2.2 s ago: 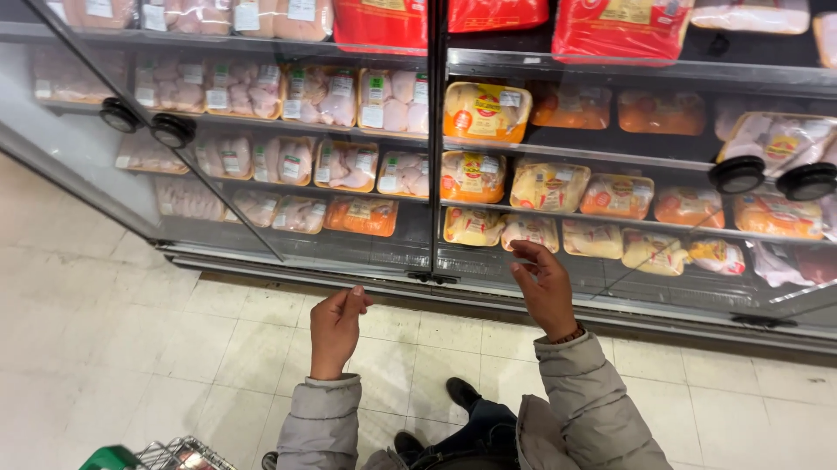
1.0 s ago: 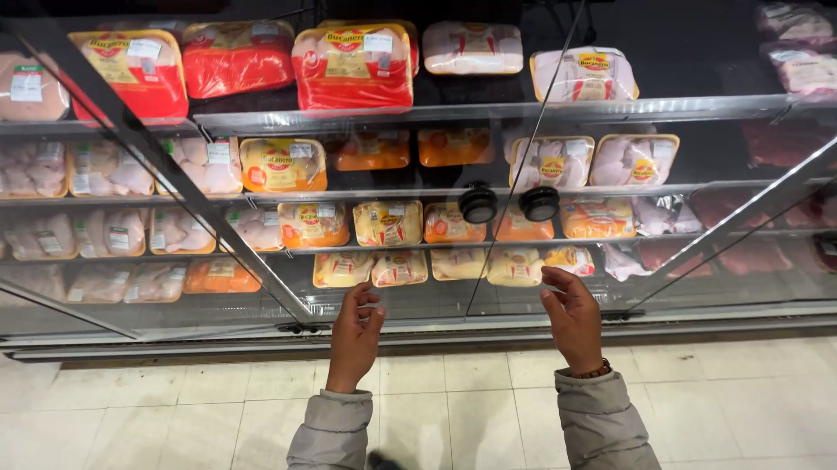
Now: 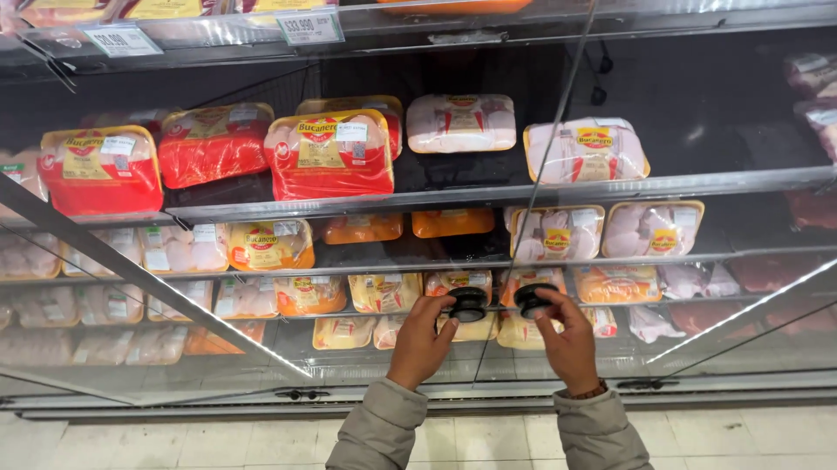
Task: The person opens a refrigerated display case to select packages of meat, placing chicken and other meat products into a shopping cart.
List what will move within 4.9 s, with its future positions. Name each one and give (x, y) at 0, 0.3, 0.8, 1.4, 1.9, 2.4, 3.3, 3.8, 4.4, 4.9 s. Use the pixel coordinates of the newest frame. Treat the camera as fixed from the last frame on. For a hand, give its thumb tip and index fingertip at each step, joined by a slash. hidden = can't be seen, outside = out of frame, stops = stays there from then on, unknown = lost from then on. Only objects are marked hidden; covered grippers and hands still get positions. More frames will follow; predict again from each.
glass fridge door with black knob (left-hinged): (347, 215) (347, 215) (347, 215) (347, 241) (352, 254) (352, 306) outside outside outside outside
glass fridge door with black knob (right-hinged): (674, 209) (674, 209) (674, 209) (646, 217) (656, 222) (632, 223) (586, 364) stops
left hand: (455, 320)/(455, 300) (485, 317)/(469, 301) (510, 322)/(478, 309) (507, 316)/(475, 308) (507, 338)/(478, 328) (500, 431)/(469, 419) outside outside outside outside
right hand: (538, 315)/(539, 292) (562, 311)/(557, 292) (598, 321)/(582, 301) (580, 326)/(570, 290) (582, 337)/(572, 302) (562, 380)/(548, 351) outside outside outside outside

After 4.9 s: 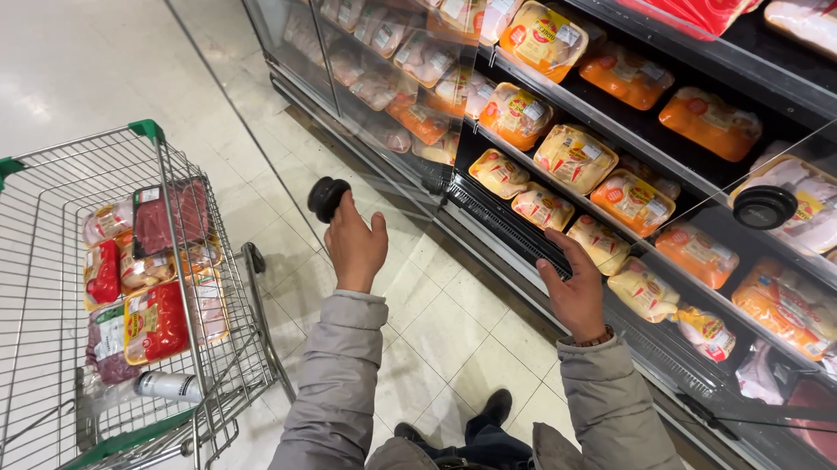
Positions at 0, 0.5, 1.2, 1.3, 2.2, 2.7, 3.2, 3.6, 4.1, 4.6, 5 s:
glass fridge door with black knob (left-hinged): (340, 131) (307, 119) (294, 83) outside stops
left hand: (376, 217)/(348, 193) (352, 208)/(325, 166) (368, 152)/(340, 112) (393, 142)/(367, 101) (573, 13)/(563, 25) outside outside outside outside outside outside
right hand: (541, 260)/(547, 231) (510, 247)/(517, 219) (533, 161)/(537, 136) (546, 156)/(551, 131) (666, 90)/(688, 75) (719, 7)/outside outside outside outside outside outside

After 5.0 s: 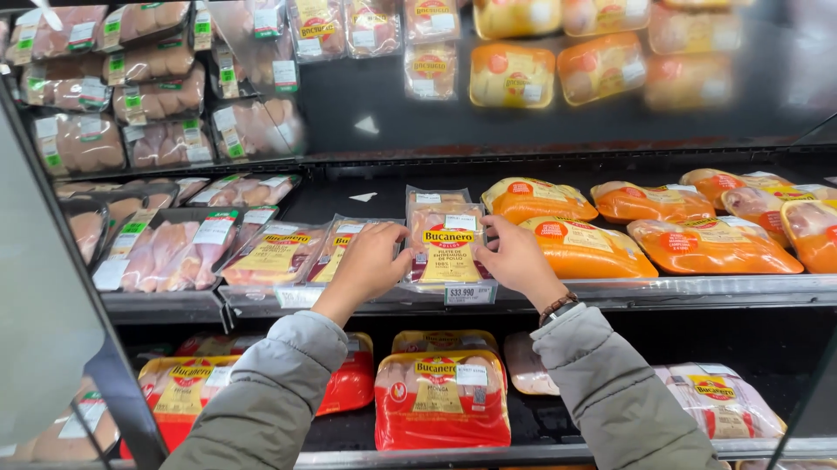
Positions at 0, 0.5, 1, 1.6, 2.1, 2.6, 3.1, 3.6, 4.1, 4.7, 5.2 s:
clear Bucanero chicken fillet pack: (447, 245) (442, 240) (442, 241) (442, 220) (453, 224) (448, 337) (452, 440) (462, 467) outside (484, 467) (503, 467)
left hand: (414, 253)/(410, 237) (418, 244)/(401, 239) (412, 245)/(402, 251) (404, 227)/(401, 242) (391, 238)/(393, 253) (384, 345)/(394, 362) (394, 463)/(388, 445) (409, 467)/(420, 428) outside/(435, 456) (437, 464)/outside (459, 466)/(472, 463)
right hand: (475, 251)/(480, 223) (458, 248)/(469, 218) (458, 248)/(469, 214) (466, 239)/(473, 196) (474, 249)/(493, 207) (482, 359)/(491, 303) (498, 455)/(500, 408) outside/(513, 437) outside/(517, 440) outside/(530, 441) outside/(546, 442)

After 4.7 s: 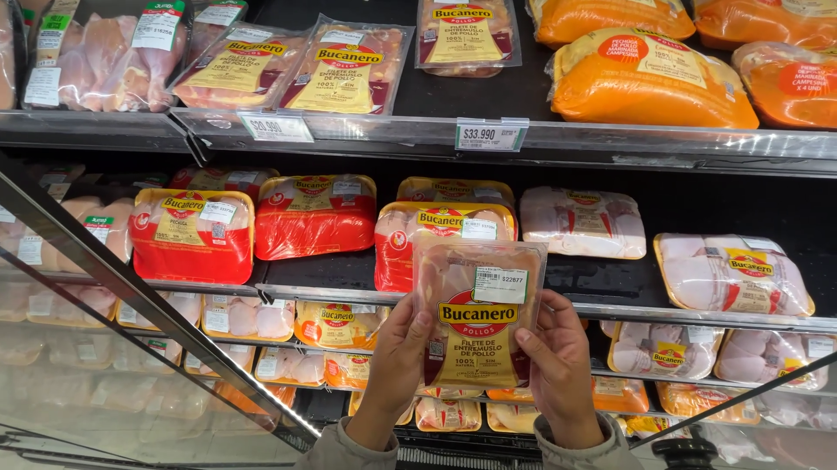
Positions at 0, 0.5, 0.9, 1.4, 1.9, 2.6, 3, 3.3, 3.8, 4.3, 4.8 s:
clear Bucanero chicken fillet pack: (479, 315) (499, 316) (509, 330) (469, 384) (443, 457) (479, 436) (476, 435) (473, 438) (467, 440) (457, 420) (484, 434)
left hand: (428, 311)/(439, 320) (452, 314)/(466, 311) (462, 331)/(474, 319) (418, 389)/(429, 366) (385, 464)/(399, 437) (439, 455)/(434, 409) (451, 457)/(429, 410) (448, 462)/(426, 414) (441, 463)/(418, 422) (447, 461)/(417, 424) outside/(474, 461)
right hand: (521, 329)/(532, 295) (539, 330)/(549, 297) (548, 339)/(554, 307) (516, 393)/(520, 357) outside/(499, 426) (526, 443)/(529, 401) (523, 443)/(526, 402) (518, 446)/(520, 404) (509, 450)/(512, 407) outside/(489, 408) outside/(469, 425)

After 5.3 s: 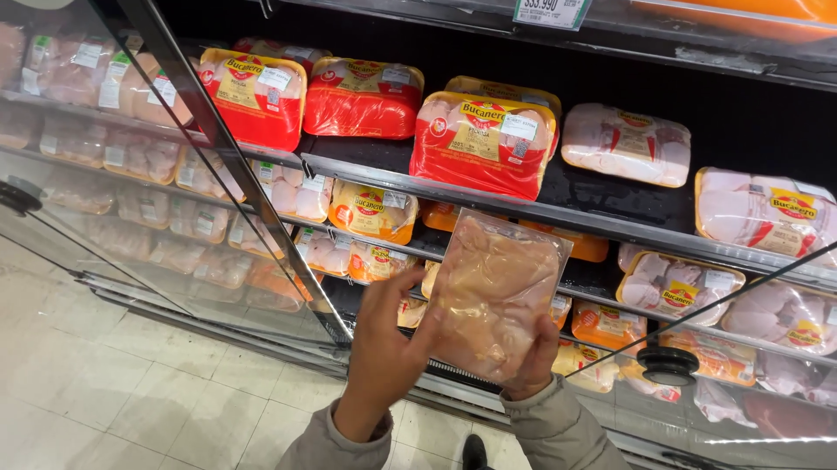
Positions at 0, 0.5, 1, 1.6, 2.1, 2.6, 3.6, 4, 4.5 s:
clear Bucanero chicken fillet pack: (494, 295) (474, 305) (469, 309) (466, 310) (460, 281) (422, 282) (426, 317) (415, 329) (449, 342)
left hand: (441, 311)/(427, 274) (450, 315)/(435, 288) (440, 302)/(431, 292) (443, 302)/(429, 296) (461, 327)/(440, 276) (429, 311)/(410, 265) (380, 319)/(395, 283) (378, 339)/(394, 297) (418, 353)/(420, 314)
right hand: (544, 315)/(507, 276) (516, 324)/(471, 290) (505, 328)/(470, 290) (496, 326)/(465, 287) (456, 303)/(448, 291) (420, 353)/(442, 262) (464, 320)/(465, 289) (454, 335)/(462, 294) (495, 344)/(494, 298)

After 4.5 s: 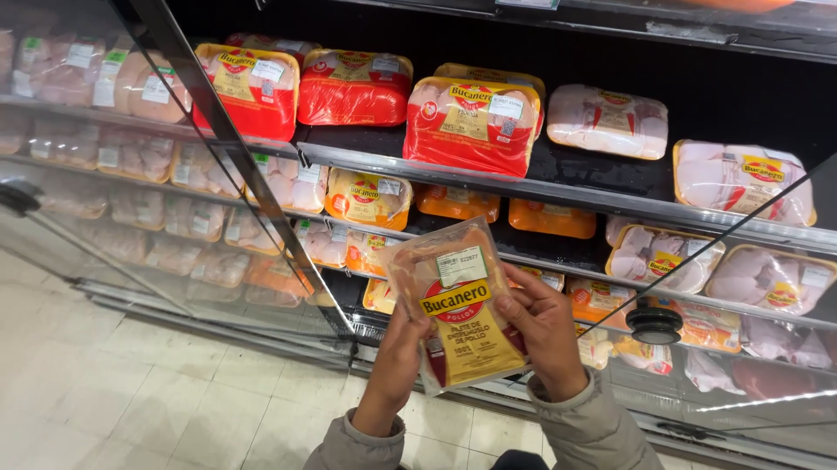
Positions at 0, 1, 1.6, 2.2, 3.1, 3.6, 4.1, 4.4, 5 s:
clear Bucanero chicken fillet pack: (455, 304) outside hidden outside outside outside outside outside outside
left hand: (427, 315)/(426, 283) outside unknown
right hand: (498, 301)/(495, 262) outside outside outside outside outside outside outside outside

